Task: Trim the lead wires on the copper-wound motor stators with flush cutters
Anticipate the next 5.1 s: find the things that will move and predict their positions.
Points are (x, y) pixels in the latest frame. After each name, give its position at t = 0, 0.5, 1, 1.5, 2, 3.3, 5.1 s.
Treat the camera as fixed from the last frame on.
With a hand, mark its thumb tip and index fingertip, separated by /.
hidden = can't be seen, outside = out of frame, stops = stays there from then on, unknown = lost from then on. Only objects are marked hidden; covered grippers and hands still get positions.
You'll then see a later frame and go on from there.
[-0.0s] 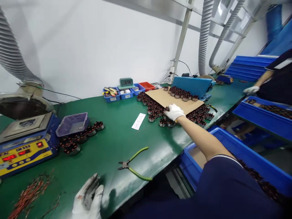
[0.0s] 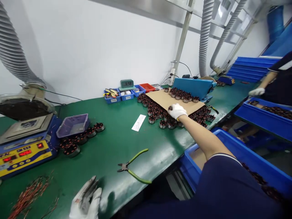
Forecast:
green-handled flush cutters: (130, 167) (130, 167) (130, 167) (130, 167) (130, 167) (131, 167) (172, 133)
white and yellow paper slip: (139, 123) (139, 123) (139, 123) (139, 123) (120, 135) (109, 145) (108, 136)
right hand: (168, 110)/(171, 109) (180, 116)/(180, 112) (158, 149)/(157, 133) (141, 134)/(144, 126) (127, 143)/(130, 130) (143, 185)/(128, 165) (94, 159)/(95, 143)

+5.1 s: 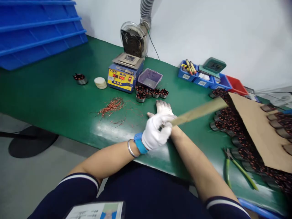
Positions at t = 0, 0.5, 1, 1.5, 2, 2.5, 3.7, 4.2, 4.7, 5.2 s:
white and yellow paper slip: (197, 113) (165, 88) (181, 115) (197, 126) (194, 119) (193, 116) (186, 104) (192, 102) stops
copper-wound motor stator: (141, 97) (141, 97) (141, 97) (141, 97) (141, 97) (141, 97) (142, 98) (169, 134) (165, 133) (164, 132)
left hand: (169, 126)/(175, 121) (151, 108)/(153, 105) (164, 118)/(167, 114) (162, 141)/(156, 122) (154, 140)/(145, 122) (151, 144)/(147, 134) (147, 101)/(142, 97) (163, 138)/(170, 126) (169, 139)/(168, 116) (167, 139)/(167, 113)
right hand: (149, 115)/(154, 103) (170, 125)/(185, 116) (154, 147)/(154, 145) (181, 154)/(179, 146) (189, 127)/(201, 118) (191, 124)/(193, 123) (187, 113)/(192, 107) (188, 122)/(191, 113) (171, 145)/(171, 148) (174, 131)/(173, 132)

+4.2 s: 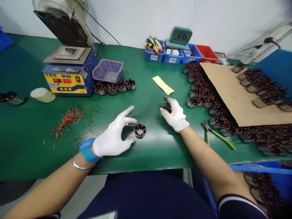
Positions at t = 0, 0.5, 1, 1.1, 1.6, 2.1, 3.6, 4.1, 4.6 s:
copper-wound motor stator: (140, 131) (138, 130) (137, 129) (136, 128) (137, 127) (138, 129) (136, 129) stops
left hand: (134, 137)/(138, 121) (143, 135)/(136, 110) (141, 135)/(134, 107) (140, 136)/(135, 107) (145, 132)/(133, 107) (142, 137)/(138, 110) (140, 137)/(138, 114) (140, 137)/(136, 112) (139, 137)/(135, 111)
right hand: (161, 109)/(163, 97) (146, 140)/(149, 143) (147, 124)/(147, 124) (148, 126)/(149, 126) (149, 121)/(150, 121) (149, 124)/(145, 121) (147, 129)/(139, 115) (141, 128)/(137, 114) (142, 129)/(140, 115)

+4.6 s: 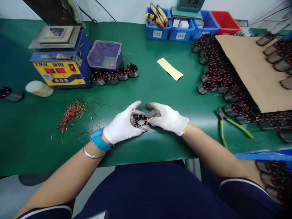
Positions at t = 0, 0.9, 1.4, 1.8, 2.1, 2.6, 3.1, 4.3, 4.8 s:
copper-wound motor stator: (141, 121) (140, 123) (141, 126) (140, 125) (143, 128) (144, 129) (143, 130) (142, 129) (142, 126)
left hand: (147, 129)/(140, 102) (146, 130)/(143, 106) (151, 131)/(148, 120) (149, 131)/(146, 121) (148, 133)/(148, 124) (147, 130)/(147, 126) (145, 132)/(149, 129) (144, 134)/(147, 113) (143, 125)/(145, 119)
right hand: (150, 120)/(146, 106) (148, 131)/(142, 110) (152, 128)/(149, 127) (159, 125)/(160, 127) (152, 116)/(153, 118) (155, 128)/(153, 132) (158, 131)/(155, 133) (148, 131)/(151, 134) (150, 126)/(151, 129)

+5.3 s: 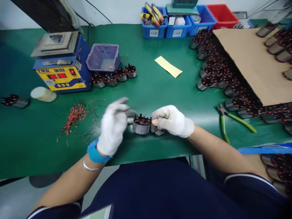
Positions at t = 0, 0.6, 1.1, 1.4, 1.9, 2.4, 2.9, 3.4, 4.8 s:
green-handled flush cutters: (226, 115) (226, 115) (226, 115) (226, 115) (226, 115) (224, 116) (179, 116) (182, 120) (145, 124)
copper-wound motor stator: (142, 125) (141, 124) (141, 130) (140, 123) (137, 124) (132, 122) (131, 121) (131, 120) (127, 126)
left hand: (126, 116)/(132, 116) (130, 117)/(133, 123) (141, 123)/(144, 125) (148, 127)/(143, 114) (148, 127)/(143, 118) (136, 123)/(137, 123) (139, 119)/(138, 124) (139, 118)/(139, 122) (108, 98)/(114, 99)
right hand: (150, 122)/(153, 127) (150, 122)/(152, 126) (146, 126)/(148, 130) (149, 121)/(151, 126) (147, 121)/(147, 122) (216, 125)/(224, 121) (185, 133)/(189, 107) (193, 127)/(189, 115) (139, 141)/(142, 119)

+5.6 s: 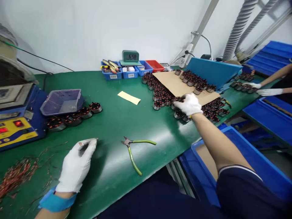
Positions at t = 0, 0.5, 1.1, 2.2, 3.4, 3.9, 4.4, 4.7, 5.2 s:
copper-wound motor stator: (96, 108) (96, 108) (103, 120) (116, 156) (110, 146) (113, 148) (113, 151) stops
left hand: (94, 141)/(94, 141) (85, 128)/(77, 122) (108, 123)/(103, 120) (119, 161)/(109, 137) (120, 148)/(102, 129) (121, 151)/(103, 130) (121, 154)/(104, 131) (122, 157)/(107, 132) (123, 158)/(113, 135)
right hand: (174, 103)/(179, 103) (155, 115)/(160, 101) (139, 147)/(136, 136) (121, 143)/(122, 146) (124, 140)/(127, 142) (123, 136)/(118, 131) (121, 140)/(126, 141) (121, 154)/(118, 130) (125, 149)/(124, 150)

